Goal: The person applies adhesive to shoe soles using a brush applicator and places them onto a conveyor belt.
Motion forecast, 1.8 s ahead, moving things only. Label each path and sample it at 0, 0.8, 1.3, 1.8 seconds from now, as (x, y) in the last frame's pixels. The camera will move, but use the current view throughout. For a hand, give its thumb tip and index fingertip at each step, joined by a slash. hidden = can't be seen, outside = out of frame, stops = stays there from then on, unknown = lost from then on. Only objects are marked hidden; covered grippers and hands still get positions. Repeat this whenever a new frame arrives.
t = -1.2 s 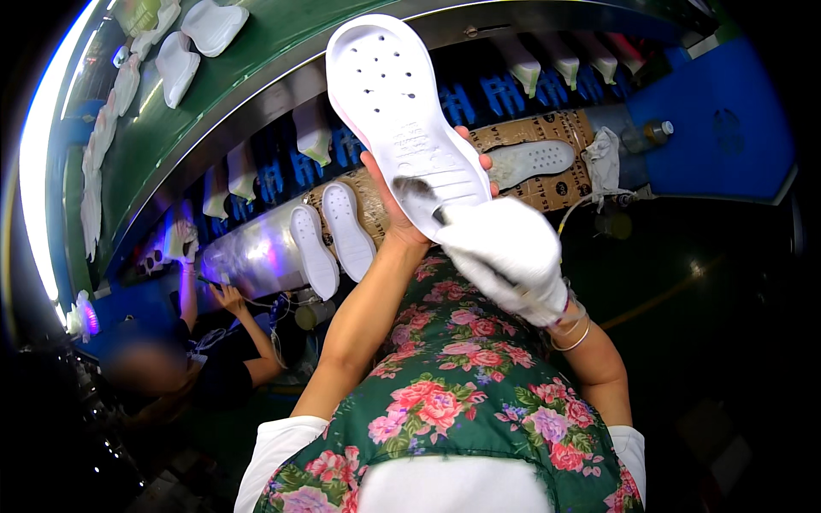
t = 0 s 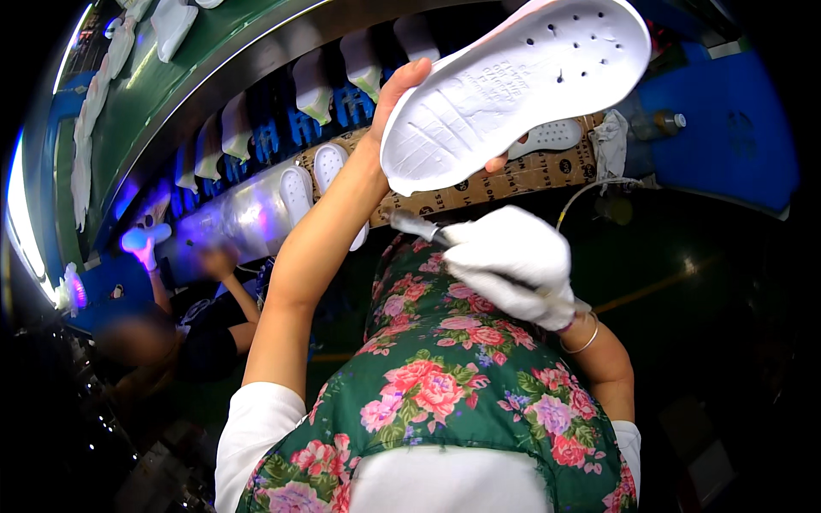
white perforated shoe sole: (511, 92) (480, 121) outside outside
adhesive brush applicator with hose: (436, 233) (553, 117) (574, 176) (511, 187)
left hand: (412, 57)/(516, 80) (415, 98)/(497, 111) outside outside
right hand: (466, 262)/(454, 247) (548, 143)/(549, 124) (585, 189)/(587, 174) (525, 188)/(524, 176)

